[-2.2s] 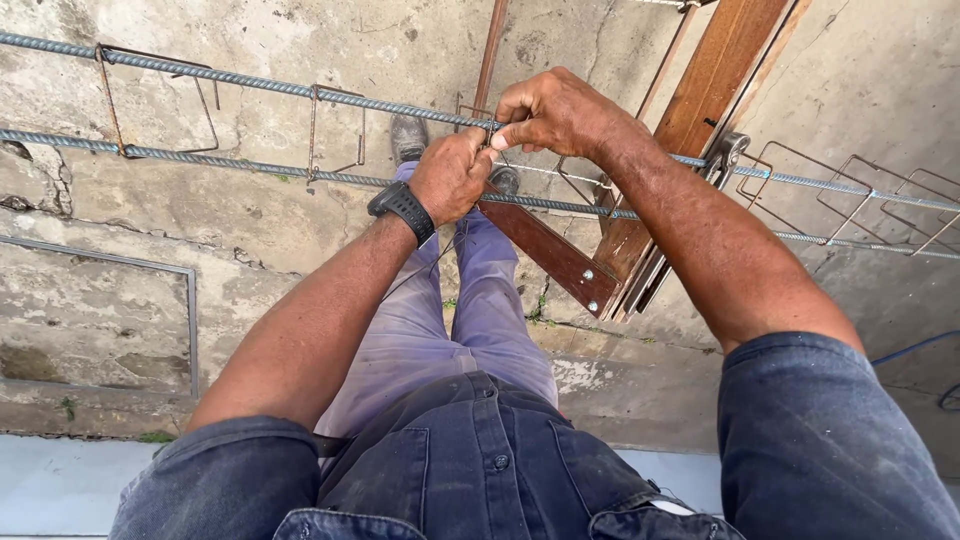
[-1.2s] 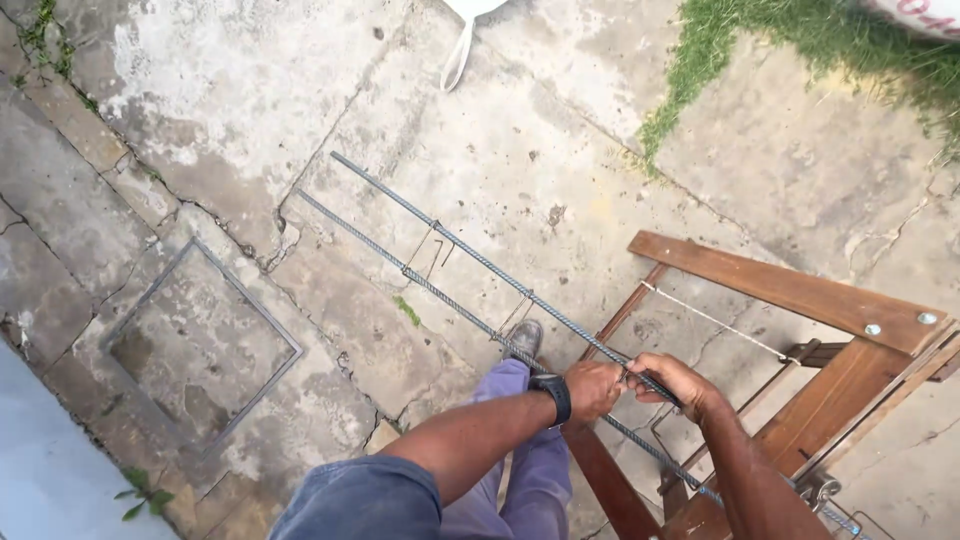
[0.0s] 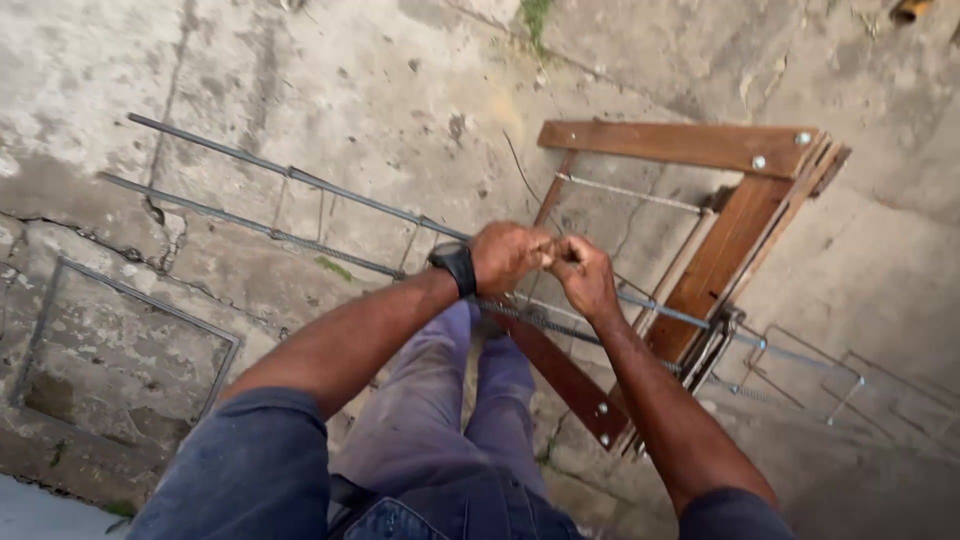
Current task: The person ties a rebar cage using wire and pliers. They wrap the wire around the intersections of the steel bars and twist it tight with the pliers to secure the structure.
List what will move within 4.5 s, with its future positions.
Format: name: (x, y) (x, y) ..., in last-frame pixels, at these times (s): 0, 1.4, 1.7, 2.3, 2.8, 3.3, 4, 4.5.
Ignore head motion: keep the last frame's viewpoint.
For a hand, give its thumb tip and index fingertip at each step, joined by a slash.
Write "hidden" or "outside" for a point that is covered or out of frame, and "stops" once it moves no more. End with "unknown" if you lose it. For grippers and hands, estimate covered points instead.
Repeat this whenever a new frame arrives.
steel end-cutting pliers: (693, 375) (693, 375) (693, 375) (693, 375) (693, 375) (699, 387) (639, 270) (617, 206)
thin dark tie wire: (537, 202) (527, 243) (532, 245) (531, 230) (530, 218) (526, 204) (537, 199) (546, 208)
left hand: (549, 259)/(542, 258) (519, 197)/(529, 199) (531, 258)/(525, 249) (539, 257)/(535, 247) (542, 245)/(540, 256) (541, 247)/(536, 256) (546, 216)/(533, 239) (547, 225)/(552, 248)
right hand: (545, 259)/(552, 259) (537, 241)/(556, 247) (545, 239)/(552, 251) (534, 250)/(558, 269) (756, 253)/(753, 271) (677, 399)/(693, 408) (689, 305)/(678, 284) (696, 215)/(635, 207)

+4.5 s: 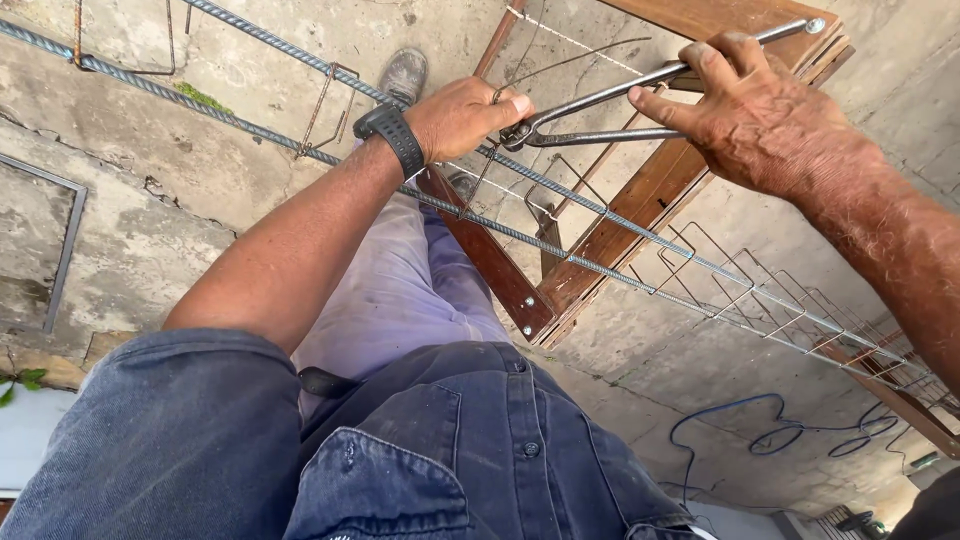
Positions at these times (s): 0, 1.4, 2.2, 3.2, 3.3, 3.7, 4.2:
steel end-cutting pliers: (638, 105) (609, 76) (637, 149) (655, 90) (645, 72) (621, 74) (620, 63)
thin dark tie wire: (528, 78) (517, 78) (598, 127) (620, 138) (615, 121) hidden hidden
left hand: (528, 104)/(524, 133) (524, 110)/(509, 128) (608, 178)/(577, 121) (666, 135)/(628, 106) (663, 113)/(620, 88) (645, 122)/(619, 84) (637, 95)/(595, 86)
right hand: (706, 122)/(639, 98) (679, 31)/outside (659, 195)/(696, 185) (688, 148)/(732, 111) (689, 141)/(729, 110) (697, 88)/(720, 81) (711, 10)/(710, 5)

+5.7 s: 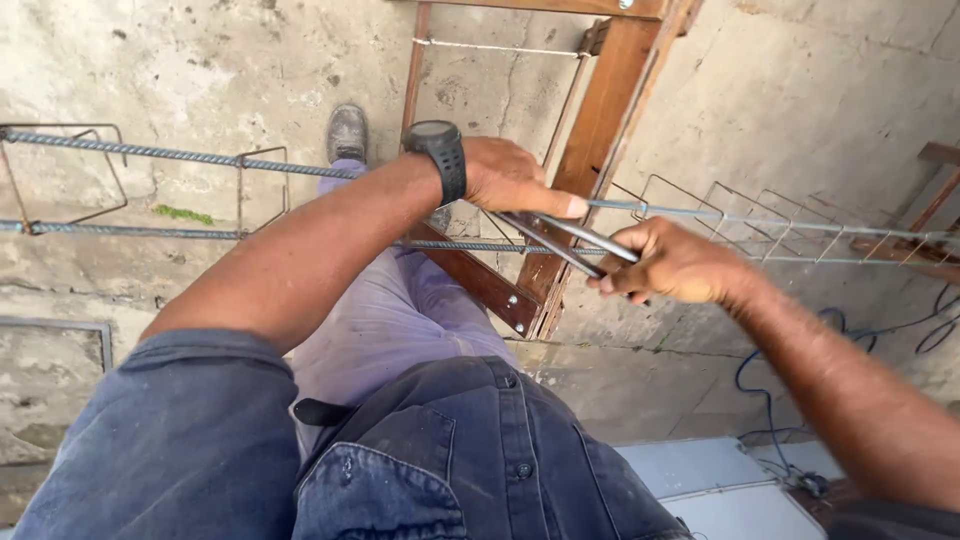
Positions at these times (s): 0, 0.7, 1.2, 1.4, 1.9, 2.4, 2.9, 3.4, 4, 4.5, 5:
steel end-cutting pliers: (552, 237) (635, 279) (651, 224) (674, 247) (661, 266) stops
thin dark tie wire: hidden (509, 183) (503, 233) (499, 241) (494, 324) (501, 409) (465, 458) outside (495, 507) (468, 496) (463, 481)
left hand: (583, 209)/(530, 212) (517, 207)/(527, 200) (533, 244)/(543, 240) (528, 260)/(540, 258) (533, 362)/(553, 340) (467, 448)/(491, 423) (458, 488)/(464, 465) outside (474, 533)/(449, 519) (466, 517)/(440, 512) (461, 490)/(444, 485)
right hand: (598, 289)/(602, 286) (631, 344)/(634, 359) (621, 280)/(634, 289) (657, 306)/(665, 302) (512, 372)/(501, 359) (507, 444)/(489, 432) (445, 489)/(436, 473) outside/(486, 528) (489, 481)/(479, 461) (478, 490)/(473, 464) (475, 501)/(474, 482)

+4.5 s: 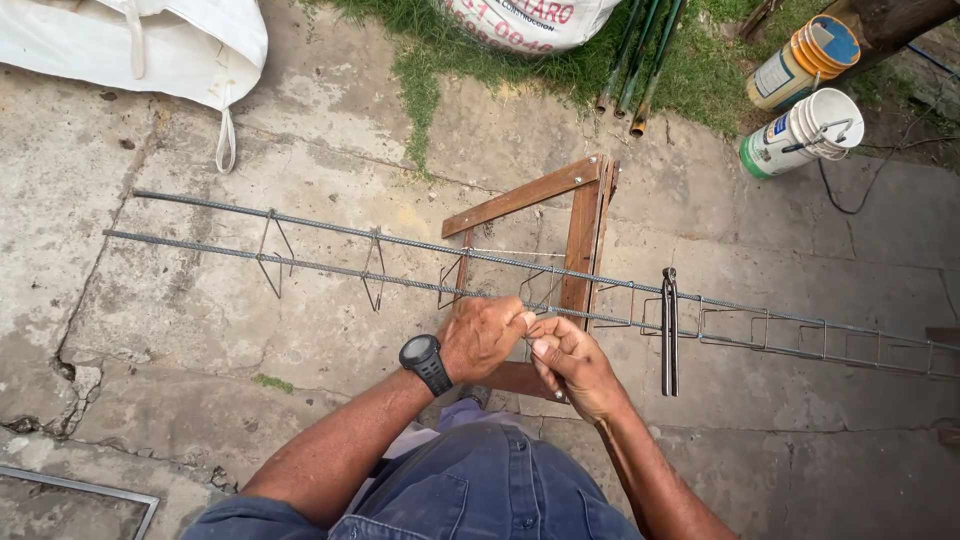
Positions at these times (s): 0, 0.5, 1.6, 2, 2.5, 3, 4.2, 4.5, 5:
thin dark tie wire: (530, 333) (525, 303) (547, 302) (519, 291) (528, 289) (531, 292) (519, 298) stops
left hand: (529, 314)/(511, 330) (524, 297)/(511, 314) (539, 304)/(521, 318) (515, 273)/(504, 289) (526, 275)/(516, 286) (530, 275)/(516, 293) (517, 284)/(506, 303) (514, 278)/(511, 302) (519, 287)/(510, 303)
right hand: (537, 343)/(531, 335) (535, 331)/(533, 317) (524, 346)/(531, 357) (535, 310)/(537, 312) (541, 315)/(523, 320) (510, 327)/(554, 325) (522, 314)/(527, 306) (526, 305)/(525, 304) (542, 305)/(538, 286)

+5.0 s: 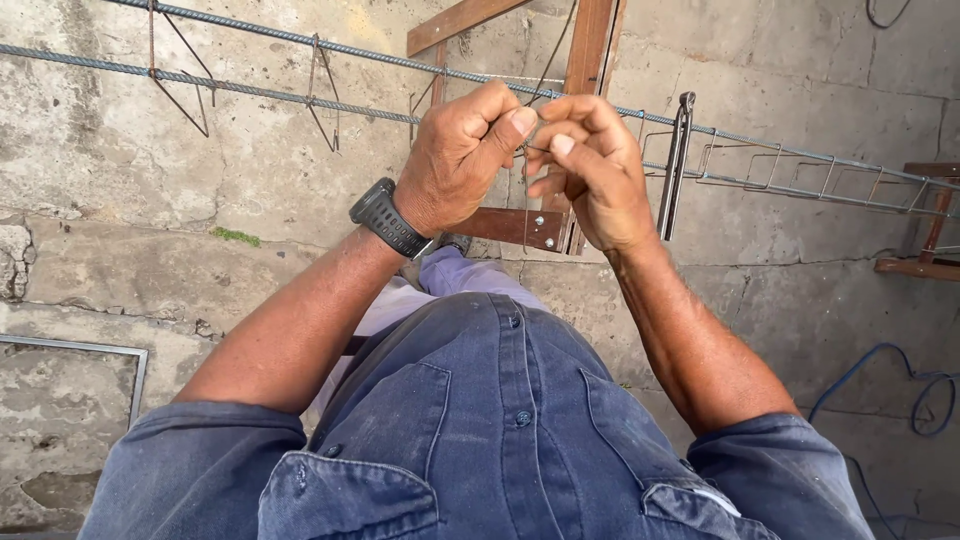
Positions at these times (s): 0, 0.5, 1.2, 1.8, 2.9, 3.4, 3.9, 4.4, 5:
thin dark tie wire: (528, 138) (541, 141) (576, 121) (559, 122) (538, 121) (528, 131) (543, 134) (588, 130) (615, 121)
left hand: (527, 115)/(511, 140) (549, 122)/(530, 141) (565, 125)/(531, 148) (555, 111)/(540, 118) (545, 111)/(512, 140) (533, 103)/(510, 145) (542, 115)/(518, 132) (593, 105)/(559, 131) (618, 98)/(591, 126)
right hand: (555, 142)/(548, 116) (540, 175)/(550, 175) (542, 183)/(540, 182) (533, 161)/(577, 169) (523, 172)/(565, 184) (530, 154)/(552, 175) (539, 156)/(569, 163) (599, 146)/(621, 153) (619, 135)/(649, 140)

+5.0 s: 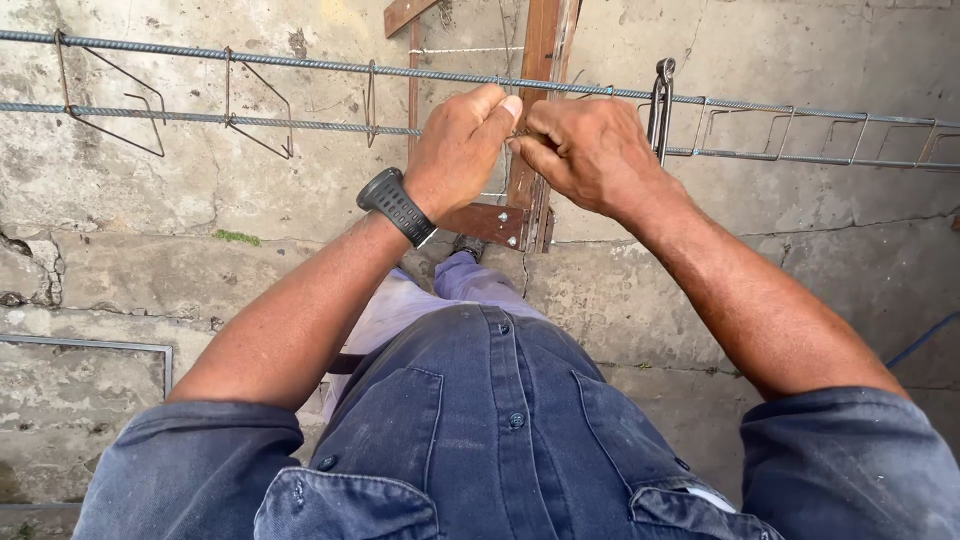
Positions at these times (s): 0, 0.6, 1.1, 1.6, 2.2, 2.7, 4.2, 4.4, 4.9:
thin dark tie wire: (514, 127) (534, 120) (534, 125) (525, 111) (531, 110) (531, 144) (534, 132) (540, 132) (541, 149)
left hand: (512, 102)/(490, 135) (525, 139)/(517, 137) (529, 133)/(516, 147) (524, 116)/(510, 149) (530, 110)/(519, 122) (546, 165)/(532, 176) (527, 140)/(540, 142) (526, 140)/(538, 137) (527, 147)/(539, 149)
right hand: (523, 143)/(556, 147) (548, 133)/(561, 126) (532, 144)/(535, 145) (523, 137)/(545, 166) (568, 120)/(549, 115) (580, 126)/(558, 153) (575, 138)/(557, 164) (569, 149)/(550, 175) (576, 149)/(555, 182)

